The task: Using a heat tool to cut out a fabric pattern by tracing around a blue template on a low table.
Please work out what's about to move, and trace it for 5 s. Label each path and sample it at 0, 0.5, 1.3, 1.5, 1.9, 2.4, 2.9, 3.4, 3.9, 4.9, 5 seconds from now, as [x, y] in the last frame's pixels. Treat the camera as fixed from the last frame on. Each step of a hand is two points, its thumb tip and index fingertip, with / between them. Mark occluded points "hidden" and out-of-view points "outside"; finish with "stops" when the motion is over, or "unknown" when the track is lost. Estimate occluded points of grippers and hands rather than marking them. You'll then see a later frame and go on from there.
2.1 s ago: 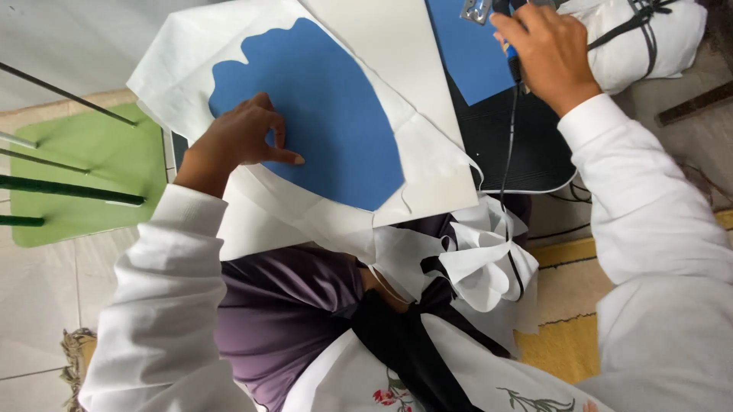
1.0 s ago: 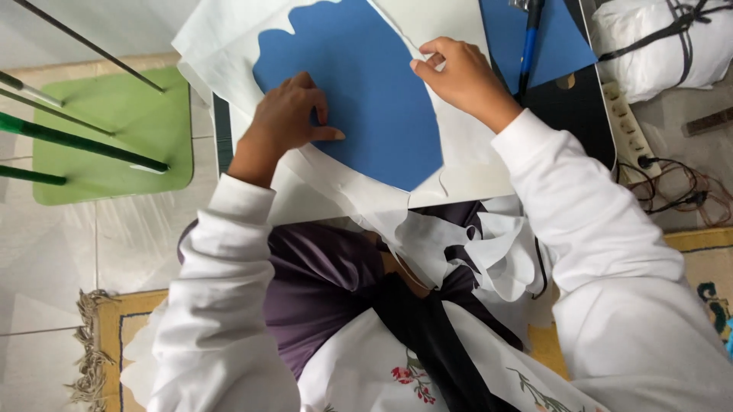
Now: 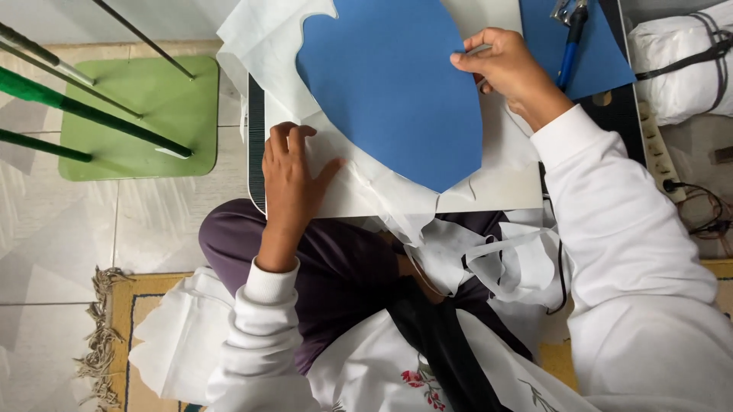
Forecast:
blue petal-shaped template: [392, 82] [412, 83] [450, 75] [444, 80] [488, 91] [561, 45] [436, 57] [449, 43] stops
white fabric petal cutout: hidden [374, 124] [374, 124] [374, 124] [340, 107] [345, 116] [312, 122] [320, 121] [311, 118] [308, 127] [310, 127]
large white fabric sheet: [269, 69] [269, 69] [269, 69] [269, 69] [269, 69] [269, 69] [269, 69] [269, 69] [264, 6] [255, 20] [251, 21]
left hand: [342, 160]/[310, 133] [336, 165]/[314, 140] [371, 163]/[331, 121] [391, 139]/[360, 118] [341, 154]/[339, 150] [325, 157]/[311, 160] [318, 176]/[293, 165] [288, 131]/[268, 134] [282, 143]/[274, 140] [275, 155]/[264, 152] [275, 156]/[264, 156]
right hand: [451, 59]/[463, 53] [468, 52]/[477, 43] [510, 58]/[509, 45] [507, 67]/[505, 54] [551, 52]/[543, 26] outside [486, 46]/[506, 10] [383, 47]/[358, 45] [364, 58]/[372, 60] [362, 63]/[375, 75] [361, 71]/[371, 73]

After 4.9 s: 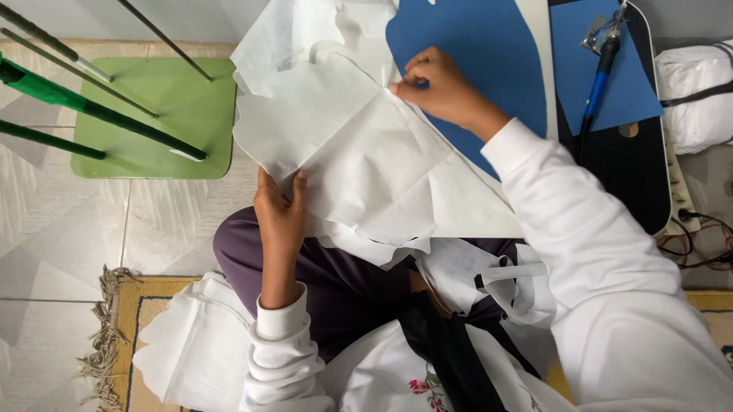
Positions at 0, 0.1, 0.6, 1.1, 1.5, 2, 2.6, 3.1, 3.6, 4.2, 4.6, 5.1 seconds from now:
white fabric petal cutout: [338, 149] [339, 149] [338, 148] [353, 155] [342, 154] [337, 165] [338, 162] [348, 158] [355, 158] [354, 161] [357, 164] [370, 149]
large white fabric sheet: [292, 40] [289, 39] [292, 41] [348, 39] [332, 39] [309, 42] [311, 52] [308, 51] [315, 62] [313, 73] [288, 107] [288, 107]
left hand: [301, 174]/[290, 169] [301, 174]/[290, 173] [299, 175]/[284, 161] [305, 177]/[280, 157] [291, 188]/[270, 173] [291, 183]/[267, 169] [294, 183]/[277, 168] [303, 178]/[278, 164] [321, 173]/[289, 155] [323, 171]/[286, 154] [319, 179]/[288, 158] [315, 212]/[300, 197]
right hand: [393, 84]/[405, 95] [390, 91]/[400, 93] [397, 80]/[415, 91] [410, 78]/[427, 103] [422, 107]/[415, 103] [399, 116]/[397, 112] [417, 129]/[419, 123] [448, 124]/[452, 121] [462, 172]/[473, 118] [488, 191]/[500, 133] [442, 134]/[437, 113] [412, 119]/[416, 106]

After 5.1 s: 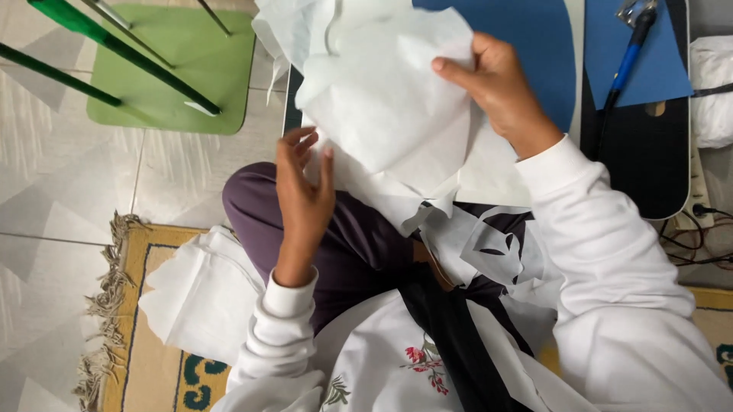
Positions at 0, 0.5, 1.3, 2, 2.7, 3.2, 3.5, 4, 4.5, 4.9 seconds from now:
white fabric petal cutout: [389, 92] [418, 95] [428, 105] [412, 103] [432, 110] [451, 106] [446, 103] [499, 96] [469, 177] [449, 181]
large white fabric sheet: [292, 34] [329, 107] [334, 105] [329, 78] [338, 111] [338, 110] [327, 87] [339, 69] [318, 26] [318, 26]
left hand: [328, 152]/[315, 135] [374, 179]/[368, 165] [381, 179]/[370, 165] [393, 189]/[396, 177] [392, 191]/[395, 181] [392, 191]/[394, 181] [392, 191]/[395, 181] [415, 191]/[417, 169] [358, 142]/[407, 152] [352, 154]/[379, 128]
right hand: [435, 65]/[440, 53] [470, 55]/[486, 59] [485, 64]/[497, 64] [442, 114]/[451, 63] [456, 124]/[473, 81] [473, 116]/[490, 69] [484, 136]/[492, 85] [557, 87]/[550, 51] [531, 205]/[531, 135] [509, 229]/[523, 158]

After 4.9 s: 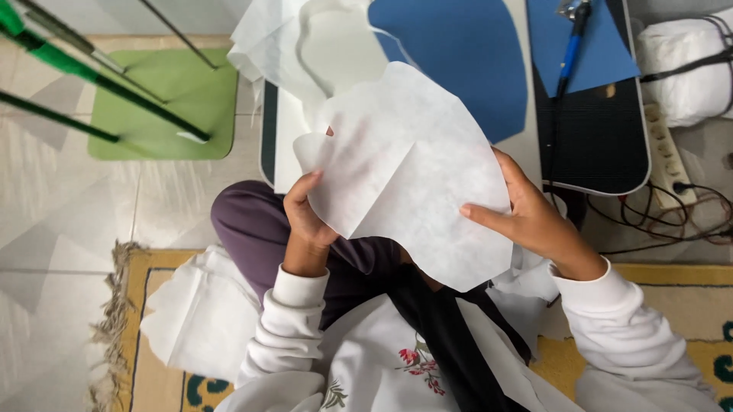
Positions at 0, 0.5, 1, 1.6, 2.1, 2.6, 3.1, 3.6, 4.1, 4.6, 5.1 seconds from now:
white fabric petal cutout: [407, 172] [295, 225] [185, 293] [214, 313] [198, 309] stops
large white fabric sheet: [275, 51] [275, 51] [275, 51] [275, 51] [275, 51] [275, 51] [347, 43] [338, 29] [342, 52] [314, 62] [317, 80]
left hand: [313, 155]/[339, 131] [178, 208]/[214, 195] [119, 315]/[118, 301] [167, 325]/[158, 322] [136, 315]/[115, 312] [296, 195]/[289, 173] [401, 179]/[406, 174] [398, 212]/[402, 209] [403, 225]/[413, 213] [399, 95]/[369, 60] [444, 137]/[412, 93]
right hand: [465, 210]/[470, 144] [362, 247]/[350, 208] [255, 300]/[249, 273] [260, 326]/[251, 297] [299, 288]/[292, 272] [483, 170]/[482, 154] [531, 162]/[524, 146] [566, 212]/[556, 189] [558, 231]/[545, 217] [481, 133]/[498, 114] [506, 115]/[518, 79]

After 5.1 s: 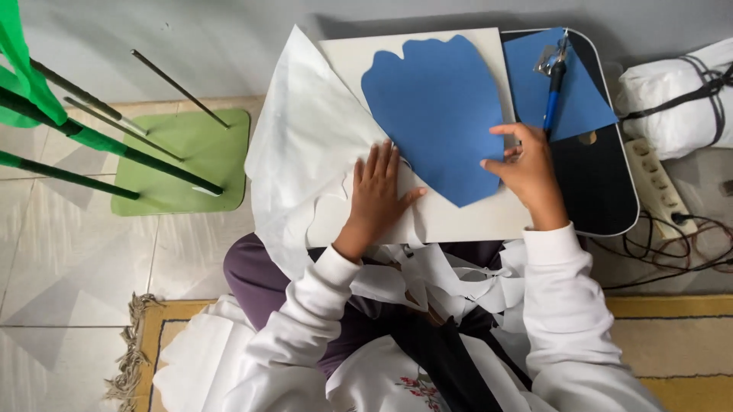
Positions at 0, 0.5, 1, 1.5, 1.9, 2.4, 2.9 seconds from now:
blue petal-shaped template: [438, 114] [542, 70] [620, 100] [619, 126] [584, 106] [517, 97] [401, 122]
large white fabric sheet: [309, 143] [356, 141] [385, 149] [402, 138] [388, 138] [395, 142] [380, 192]
left hand: [428, 188]/[397, 149] [516, 228]/[487, 172] [405, 152]/[375, 109] [428, 135]/[400, 87] [407, 219]/[385, 170] [390, 205]/[360, 159] [385, 204]/[359, 161]
right hand: [487, 166]/[494, 134] [650, 117]/[626, 91] [724, 170]/[731, 148] [705, 173]/[716, 152] [648, 142]/[667, 118] [562, 83]/[572, 59] [464, 139]/[459, 123]

